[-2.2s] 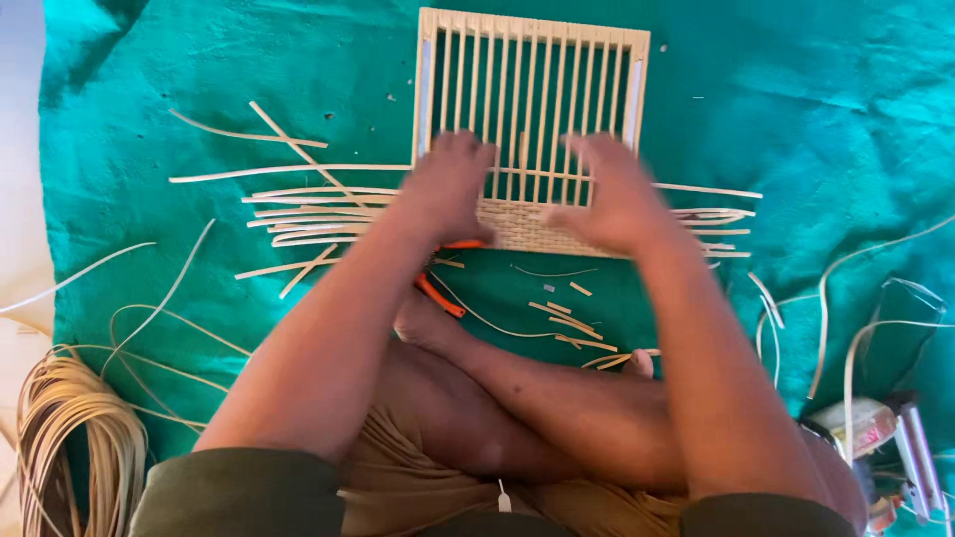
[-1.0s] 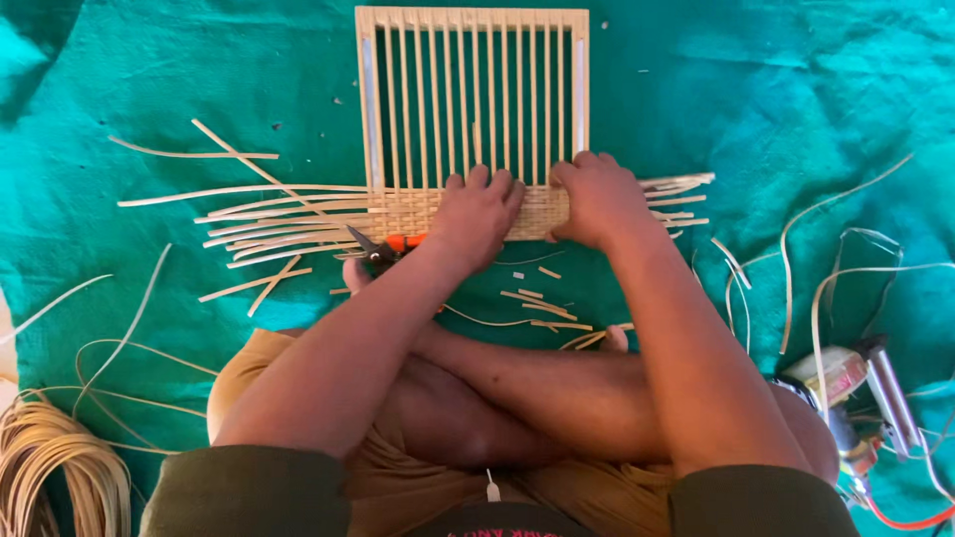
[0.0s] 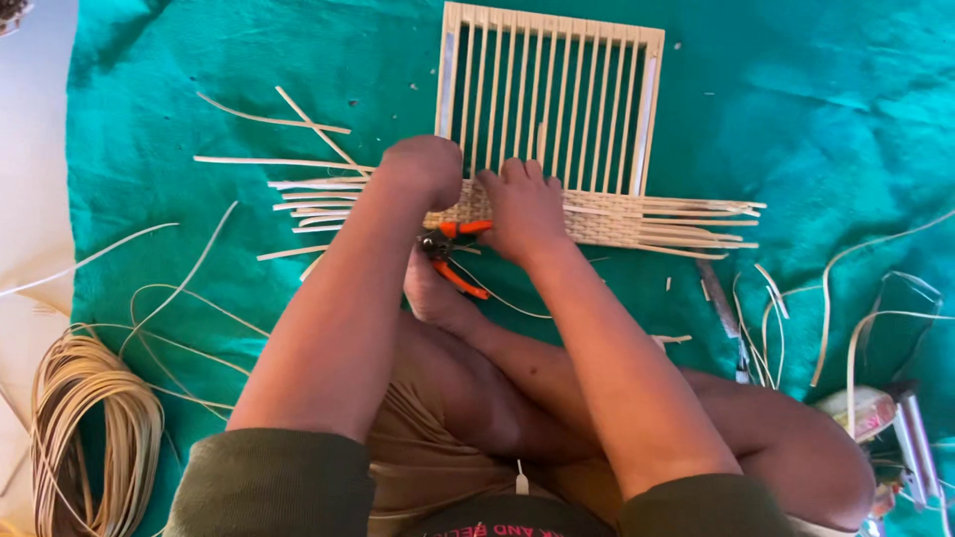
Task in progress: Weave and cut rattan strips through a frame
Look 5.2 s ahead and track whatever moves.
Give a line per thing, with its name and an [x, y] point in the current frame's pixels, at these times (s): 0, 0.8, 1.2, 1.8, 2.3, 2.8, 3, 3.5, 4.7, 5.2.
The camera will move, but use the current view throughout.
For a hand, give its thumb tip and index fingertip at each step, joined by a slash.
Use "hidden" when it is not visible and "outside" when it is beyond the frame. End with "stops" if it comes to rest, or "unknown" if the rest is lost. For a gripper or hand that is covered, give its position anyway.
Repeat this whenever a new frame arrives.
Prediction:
long rattan strip: [865, 321] [865, 321] [865, 321] [869, 308] [844, 305] [758, 266] [648, 195] [424, 132] [293, 195] [295, 209]
left hand: [443, 180]/[446, 182] [542, 232]/[536, 202] [737, 351]/[737, 328] [796, 375]/[810, 359] [795, 375]/[809, 358] [811, 292]/[800, 280] [630, 197]/[618, 199] [331, 149]/[314, 163] [445, 145]/[434, 158] [413, 132]/[403, 146]
right hand: [479, 241]/[482, 180] [650, 302]/[655, 272] [853, 362]/[876, 342] [763, 363]/[788, 359] [792, 365]/[774, 365] [871, 332]/[862, 317] [798, 267]/[778, 253] [541, 163]/[542, 177] [462, 117]/[467, 151] [472, 95]/[459, 138]

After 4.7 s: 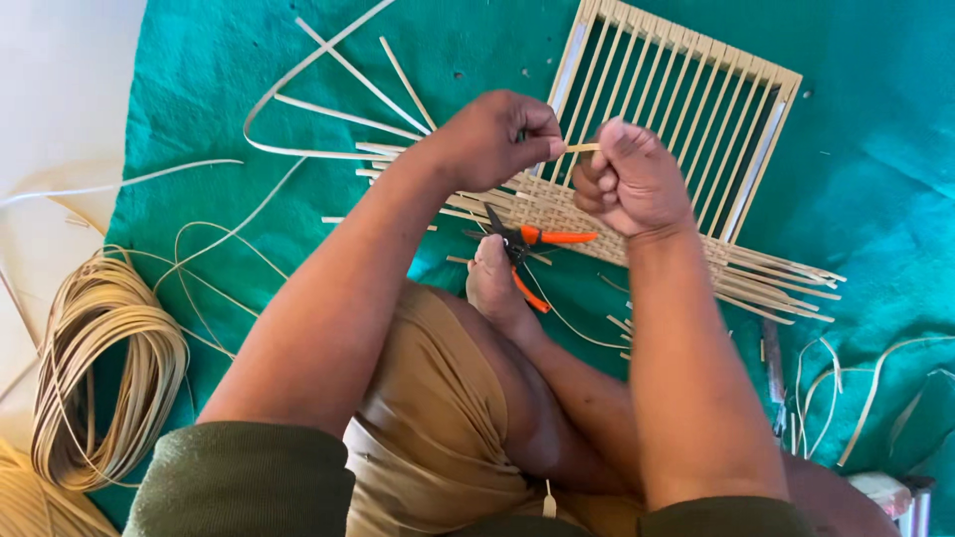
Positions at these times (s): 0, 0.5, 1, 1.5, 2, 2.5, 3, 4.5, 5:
long rattan strip: [366, 155] [355, 167] [359, 158] [374, 166] [524, 141] [522, 147] [518, 145] [552, 149] [562, 150]
left hand: [563, 148]/[546, 159] [517, 121]/[502, 134] [509, 118]/[487, 123] [496, 132]/[488, 135] [490, 131]/[487, 142] [482, 132]/[476, 143] [482, 131]/[480, 137] [486, 126]/[480, 133] [496, 125]/[486, 133]
right hand: [608, 129]/[599, 165] [596, 97]/[567, 140] [565, 127]/[554, 127] [571, 132]/[570, 145] [591, 140]/[600, 171] [621, 145]/[627, 162] [664, 137]/[645, 149] [702, 170]/[713, 179] [722, 178]/[736, 193]

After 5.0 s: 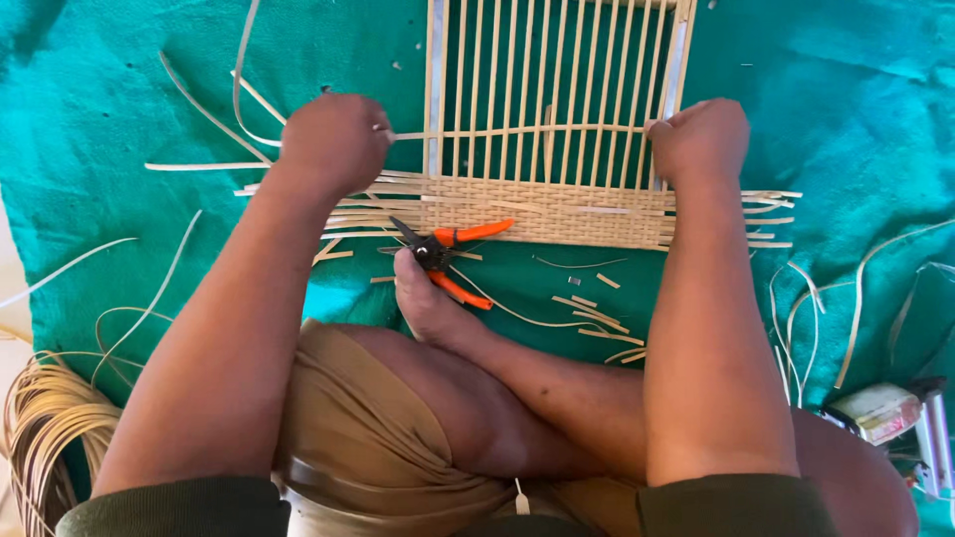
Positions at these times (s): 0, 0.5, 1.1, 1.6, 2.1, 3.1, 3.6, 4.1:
long rattan strip: [477, 133] [487, 130] [530, 144] [515, 146] [521, 144] [541, 175] [472, 181] [495, 183]
left hand: [385, 131]/[380, 141] [413, 133]/[404, 144] [409, 148]/[401, 151] [485, 190]/[490, 132] [487, 222]/[492, 148] [517, 231]/[522, 173] [566, 247]/[578, 178] [602, 230]/[608, 200]
right hand: [648, 120]/[666, 132] [670, 116]/[669, 140] [807, 169]/[816, 185] [557, 168]/[553, 116] [672, 133]/[659, 121] [580, 172]/[555, 170] [642, 177]/[622, 163] [638, 192]/[630, 193]

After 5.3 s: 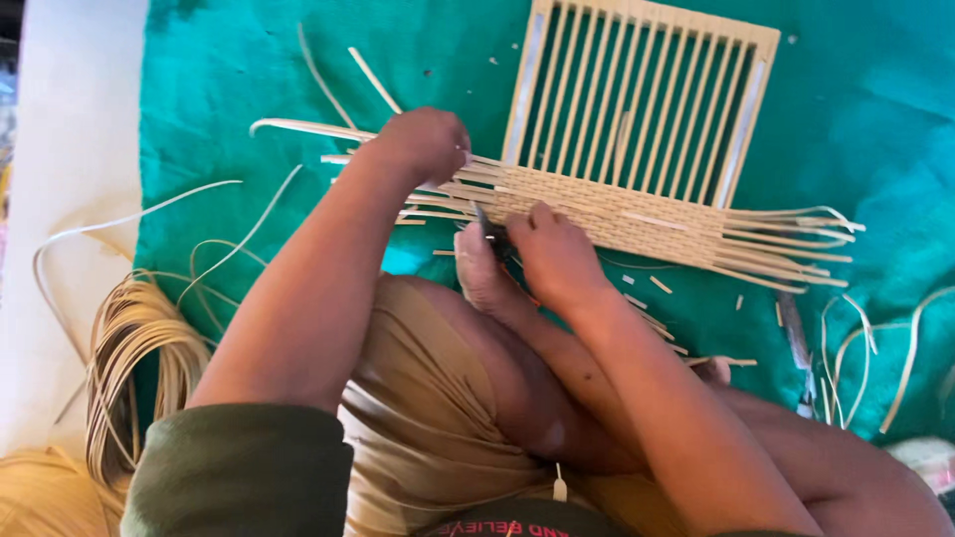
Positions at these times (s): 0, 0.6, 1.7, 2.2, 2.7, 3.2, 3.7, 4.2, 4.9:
orange-handled cutters: [498, 240] [523, 239] [335, 225] [359, 207] [539, 237] [529, 244] stops
long rattan strip: [515, 170] [477, 163] [422, 170] [425, 171] hidden hidden hidden hidden hidden
long rattan strip: hidden hidden hidden hidden hidden hidden [811, 386] [797, 372] outside
left hand: [461, 159]/[463, 156] [416, 163]/[409, 152] [330, 199]/[348, 211] [341, 218]/[357, 227] [435, 215]/[427, 194] [678, 330]/[690, 280] [757, 376]/[752, 366] [799, 391]/[794, 369] [836, 271]/[778, 300]
right hand: [525, 247]/[516, 229] [525, 276]/[573, 233] [368, 237]/[368, 233] [387, 220]/[389, 237] [533, 254]/[547, 216] [785, 352]/[787, 323] [844, 448]/[840, 431] [801, 401]/[797, 403] outside

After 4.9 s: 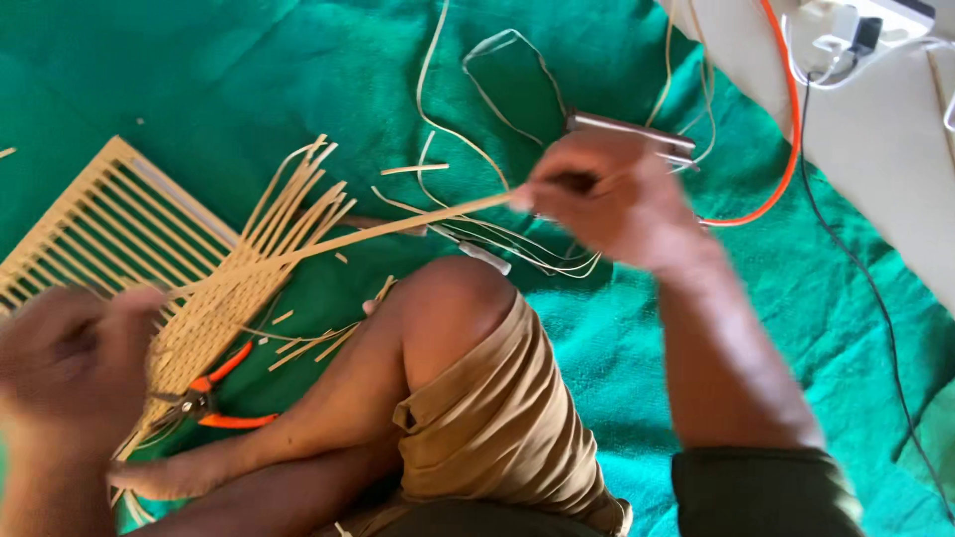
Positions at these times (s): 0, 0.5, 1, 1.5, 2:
long rattan strip: [358, 236] [349, 255] [170, 307] [14, 449] outside
left hand: [149, 280]/[116, 356] [19, 431]/[1, 488] outside outside [36, 380]/[49, 380]
right hand: [511, 197]/[529, 199] [635, 83]/[664, 94] [478, 85]/[482, 83] [106, 279]/[125, 277] [5, 376]/[27, 371]

